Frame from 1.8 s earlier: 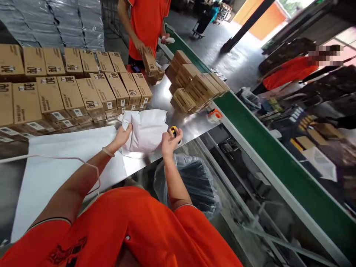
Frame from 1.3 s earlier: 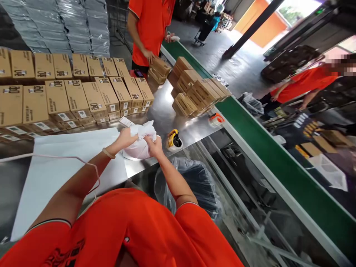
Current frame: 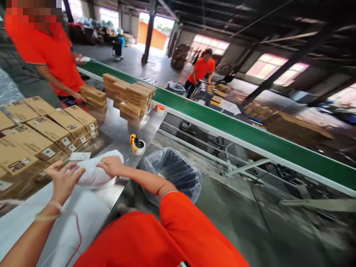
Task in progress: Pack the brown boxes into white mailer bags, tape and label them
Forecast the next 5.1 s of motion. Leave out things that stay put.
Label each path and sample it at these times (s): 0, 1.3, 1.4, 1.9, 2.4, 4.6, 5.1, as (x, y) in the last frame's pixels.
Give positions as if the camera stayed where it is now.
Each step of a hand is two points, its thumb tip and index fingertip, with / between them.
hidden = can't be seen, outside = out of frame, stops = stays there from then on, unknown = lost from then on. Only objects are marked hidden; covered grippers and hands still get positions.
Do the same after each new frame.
white mailer bag parcel: (99, 171) (105, 166) (104, 167) (103, 168) (108, 163) (102, 168) (104, 168)
yellow tape dispenser: (137, 144) (137, 144) (137, 144) (137, 144) (138, 142) (122, 151) (116, 150)
right hand: (96, 164)/(100, 167) (103, 157)/(108, 152) (103, 157)/(106, 150) (102, 155)/(106, 155) (136, 145)/(138, 141) (129, 152)/(129, 150) (121, 150)/(126, 148)

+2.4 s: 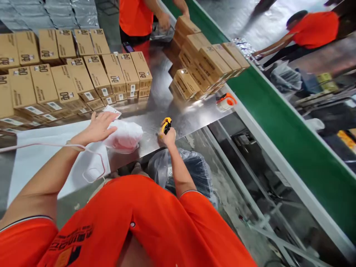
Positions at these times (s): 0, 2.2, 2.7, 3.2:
white mailer bag parcel: (123, 136) (109, 141) (119, 137) (122, 140)
yellow tape dispenser: (166, 129) (137, 134) (132, 129) (135, 133)
left hand: (114, 127)/(117, 116) (89, 113)/(85, 118) (105, 131)/(103, 132) (116, 146)/(122, 123)
right hand: (161, 132)/(166, 129) (141, 144)/(145, 140) (134, 136)/(143, 134) (145, 137)/(148, 136)

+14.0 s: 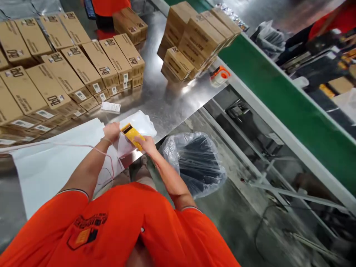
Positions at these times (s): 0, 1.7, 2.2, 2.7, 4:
yellow tape dispenser: (134, 137) (171, 123) (153, 104) (156, 99) (154, 157)
right hand: (135, 139)/(140, 146) (162, 128)/(163, 130) (149, 115)/(150, 117) (152, 108)/(154, 111) (156, 172)/(158, 172)

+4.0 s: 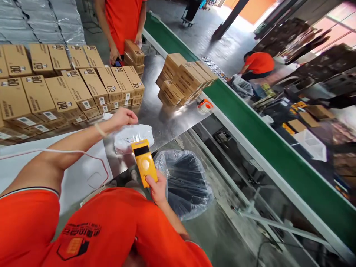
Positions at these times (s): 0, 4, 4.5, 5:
white mailer bag parcel: (132, 138) (119, 147) (129, 157) (132, 149)
yellow tape dispenser: (145, 163) (137, 170) (149, 182) (160, 162)
right hand: (145, 176)/(146, 178) (140, 180)/(146, 188) (145, 181)/(146, 186) (157, 167)/(160, 172)

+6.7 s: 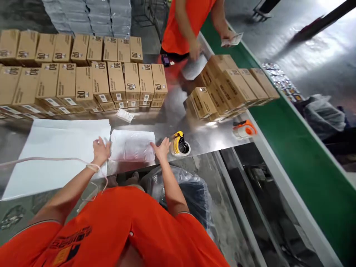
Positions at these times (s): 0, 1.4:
white shipping label: (125, 115) (130, 135)
right hand: (150, 141)/(159, 136) (135, 141)/(135, 135)

